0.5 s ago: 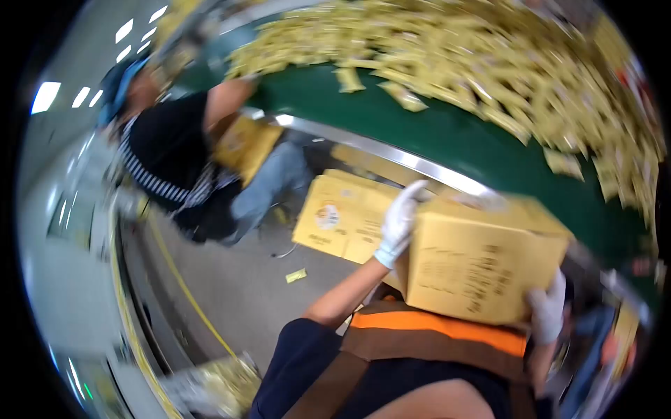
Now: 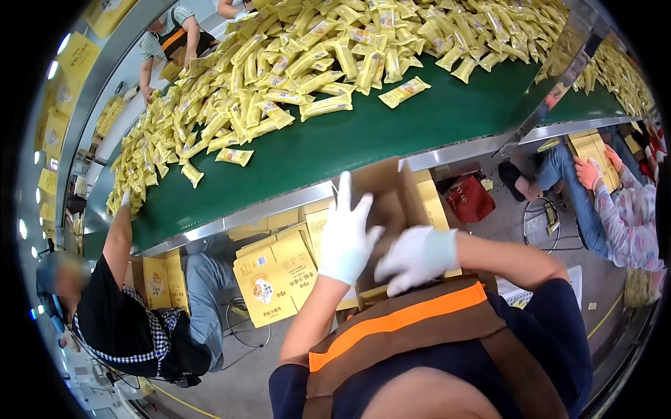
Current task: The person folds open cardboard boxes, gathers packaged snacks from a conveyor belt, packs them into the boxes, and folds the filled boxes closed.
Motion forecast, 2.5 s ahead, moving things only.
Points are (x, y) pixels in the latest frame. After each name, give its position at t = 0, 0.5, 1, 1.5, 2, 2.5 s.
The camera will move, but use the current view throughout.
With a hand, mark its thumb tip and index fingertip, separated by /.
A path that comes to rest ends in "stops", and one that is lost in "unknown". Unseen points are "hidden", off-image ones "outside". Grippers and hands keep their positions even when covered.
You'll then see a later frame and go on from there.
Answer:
yellow snack packets: hidden hidden (355, 138) (355, 138) (357, 161) (335, 147)
bunch of yellow snack packets: hidden hidden hidden (368, 48) (418, 93) (416, 84)
left hand: (372, 228)/(366, 197) (308, 187)/(291, 161) (277, 127)/(266, 118) (314, 142)/(298, 128) (347, 170)/(346, 150) (326, 157)/(323, 142)
right hand: (395, 295)/(387, 276) (449, 82)/(441, 76) (303, 82)/(308, 72) (362, 54)/(368, 37) (413, 93)/(409, 75) (429, 107)/(425, 99)

